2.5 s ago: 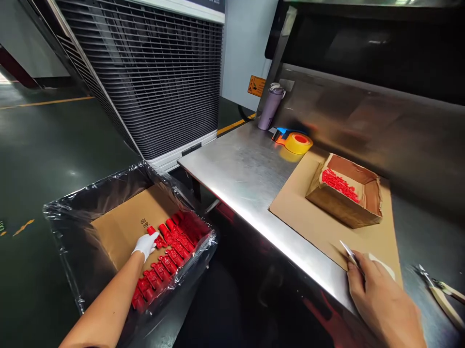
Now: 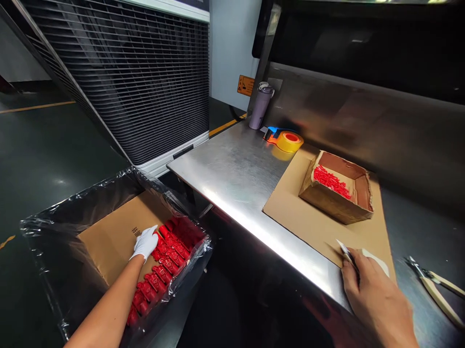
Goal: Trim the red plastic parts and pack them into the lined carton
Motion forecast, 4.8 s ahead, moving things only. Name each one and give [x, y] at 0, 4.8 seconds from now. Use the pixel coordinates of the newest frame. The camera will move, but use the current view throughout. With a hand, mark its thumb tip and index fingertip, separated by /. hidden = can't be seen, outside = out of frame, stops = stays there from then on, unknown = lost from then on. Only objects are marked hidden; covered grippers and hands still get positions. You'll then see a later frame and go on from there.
slim metal utility knife: [347, 254] [452, 302]
right hand: [348, 257]/[344, 251] [418, 280]/[412, 271]

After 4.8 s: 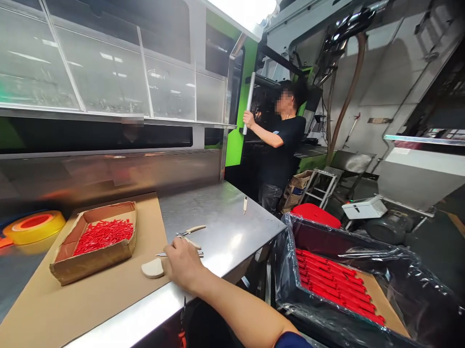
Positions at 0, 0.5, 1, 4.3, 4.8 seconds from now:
right hand: [164, 266]/[165, 260] outside outside [169, 264]/[172, 271] unknown

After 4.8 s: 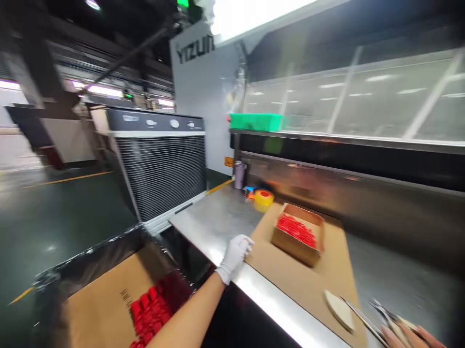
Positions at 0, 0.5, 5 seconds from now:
cream-handled side cutters: [392, 319] [392, 319] [385, 311]

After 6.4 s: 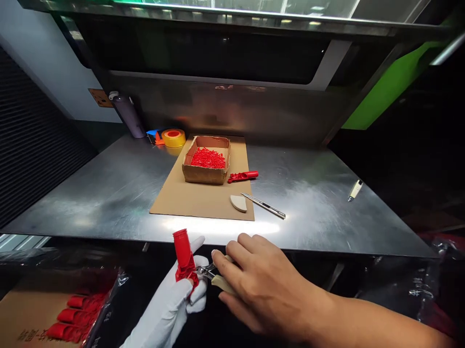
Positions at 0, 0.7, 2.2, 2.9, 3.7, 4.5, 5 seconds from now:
cream-handled side cutters: [217, 276] [203, 275] [203, 274] [212, 262] [257, 230] [233, 229] [253, 168]
red plastic tubular part: [185, 261] [187, 260] [189, 258] [184, 256] [180, 142] [182, 214] [181, 195]
left hand: [194, 267]/[200, 242] [196, 260]/[204, 256] [198, 263]/[205, 258] [192, 264]/[200, 257] [186, 146]/[190, 145] [182, 209]/[191, 208] [177, 194]/[180, 197]
right hand: [223, 296]/[218, 264] [220, 287]/[215, 274] [217, 278]/[215, 272] [221, 271]/[223, 263] [263, 240]/[257, 227] [238, 241]/[233, 225] [254, 176]/[254, 168]

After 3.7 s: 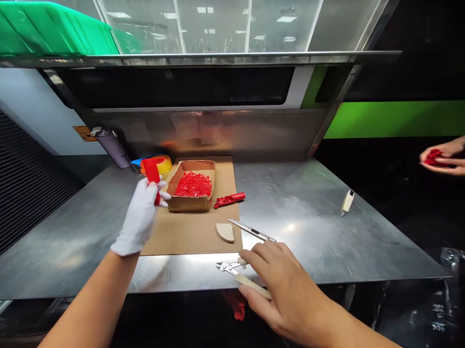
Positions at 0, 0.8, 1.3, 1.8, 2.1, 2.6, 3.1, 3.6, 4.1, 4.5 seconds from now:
cream-handled side cutters: [240, 273] [217, 273] [240, 191] [223, 256] [211, 288] [214, 301] [201, 326] [184, 326] [178, 330] [179, 326]
red plastic tubular part: [153, 179] [155, 259] [163, 230] [158, 240] stops
red plastic tubular part: [230, 200] [230, 200] [228, 198] [202, 276] [196, 317] [181, 302] [176, 302] [173, 299] stops
left hand: [160, 183]/[167, 179] [155, 255]/[169, 249] [157, 232]/[163, 232] [194, 292]/[205, 266] [199, 343]/outside [181, 316]/[191, 322] [179, 312]/[184, 296] [174, 308]/[178, 297] [164, 313]/[171, 298] [178, 312]/[176, 304]
right hand: [248, 287]/[240, 269] [221, 289]/[215, 267] [242, 199]/[241, 191] [234, 267]/[221, 256] [218, 307]/[208, 280] [221, 322]/[216, 289] [206, 347]/[206, 313] [205, 337]/[200, 333] [197, 339]/[193, 331] [198, 343]/[196, 345]

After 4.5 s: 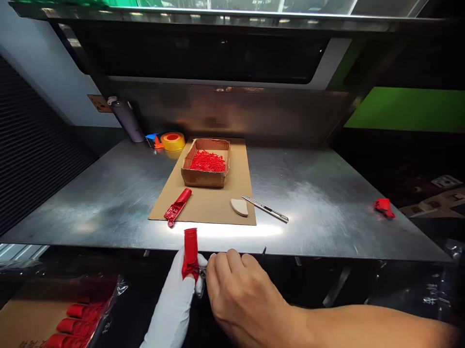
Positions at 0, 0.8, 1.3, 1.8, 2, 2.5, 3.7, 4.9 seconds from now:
slim metal utility knife: [267, 209] [267, 209] [267, 209] [267, 209] [267, 209] [253, 202] [213, 251] [209, 302]
cream-handled side cutters: [204, 273] [206, 273] [207, 269] [258, 200] [270, 194] [279, 196] stops
red plastic tubular part: [190, 255] [195, 254] [196, 250] [197, 148] [197, 134] [185, 201] [198, 289] [193, 321]
left hand: [199, 264]/[196, 259] [199, 272]/[197, 255] [195, 252]/[200, 251] [197, 165]/[201, 147] [203, 146]/[199, 128] [178, 192]/[193, 194] [211, 274]/[216, 284] [220, 305]/[213, 314]
right hand: [223, 285]/[220, 286] [224, 279]/[222, 284] [224, 274]/[222, 278] [257, 204]/[261, 199] [269, 197]/[273, 193] [261, 205]/[260, 206] [201, 269]/[202, 259] [211, 290]/[227, 289]

